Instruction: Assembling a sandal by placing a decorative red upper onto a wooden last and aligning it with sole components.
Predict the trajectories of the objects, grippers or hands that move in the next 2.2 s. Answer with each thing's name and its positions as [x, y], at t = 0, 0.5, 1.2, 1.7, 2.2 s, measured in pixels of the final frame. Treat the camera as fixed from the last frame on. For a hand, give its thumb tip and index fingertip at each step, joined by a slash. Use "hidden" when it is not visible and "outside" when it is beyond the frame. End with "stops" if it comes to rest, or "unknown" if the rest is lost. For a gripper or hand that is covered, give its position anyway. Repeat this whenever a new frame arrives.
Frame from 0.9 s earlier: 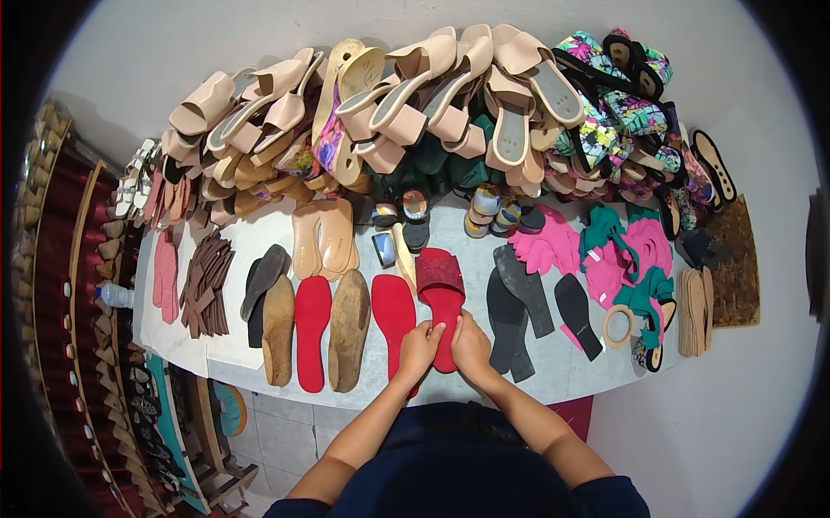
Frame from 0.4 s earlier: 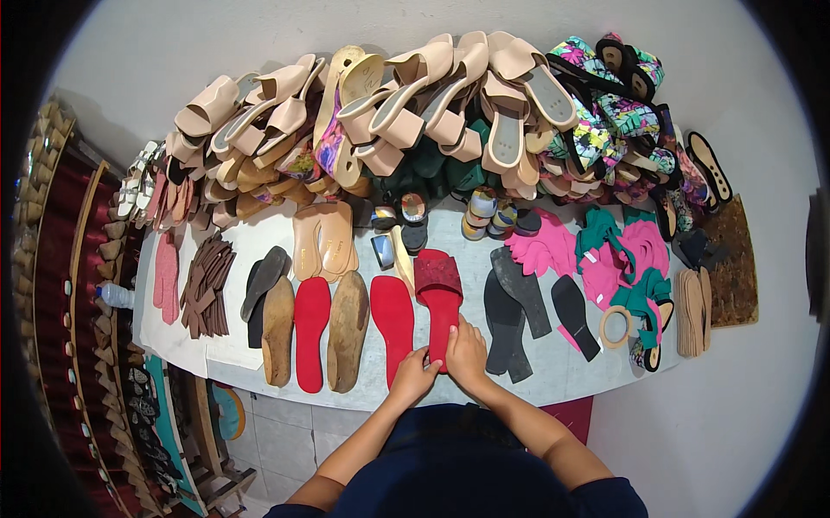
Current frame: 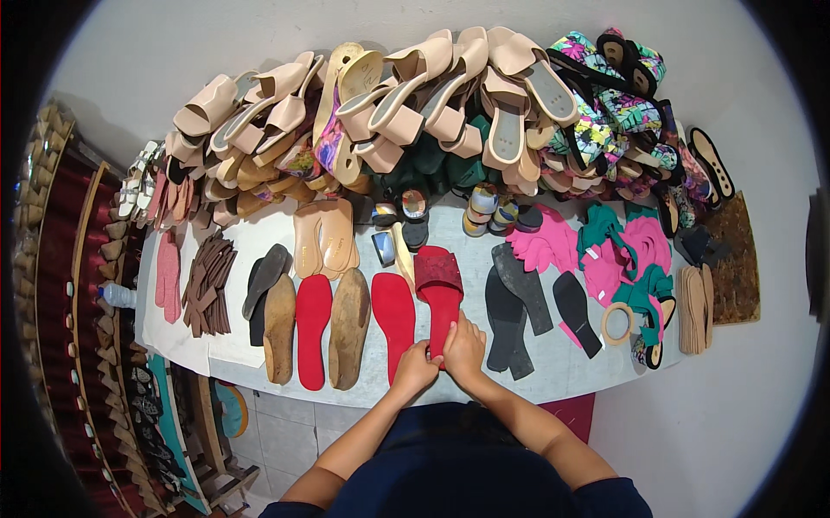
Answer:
red sandal with decorative upper: [441, 303] [440, 302] [443, 302] [445, 302] [388, 308]
left hand: [442, 358]/[427, 343] [444, 354]/[428, 332] [445, 348]/[438, 343] [446, 363]/[439, 341] [401, 374]/[389, 345]
right hand: [451, 324]/[461, 311] [456, 324]/[465, 313] [453, 339]/[450, 336] [461, 313]/[456, 305] [399, 315]/[396, 275]

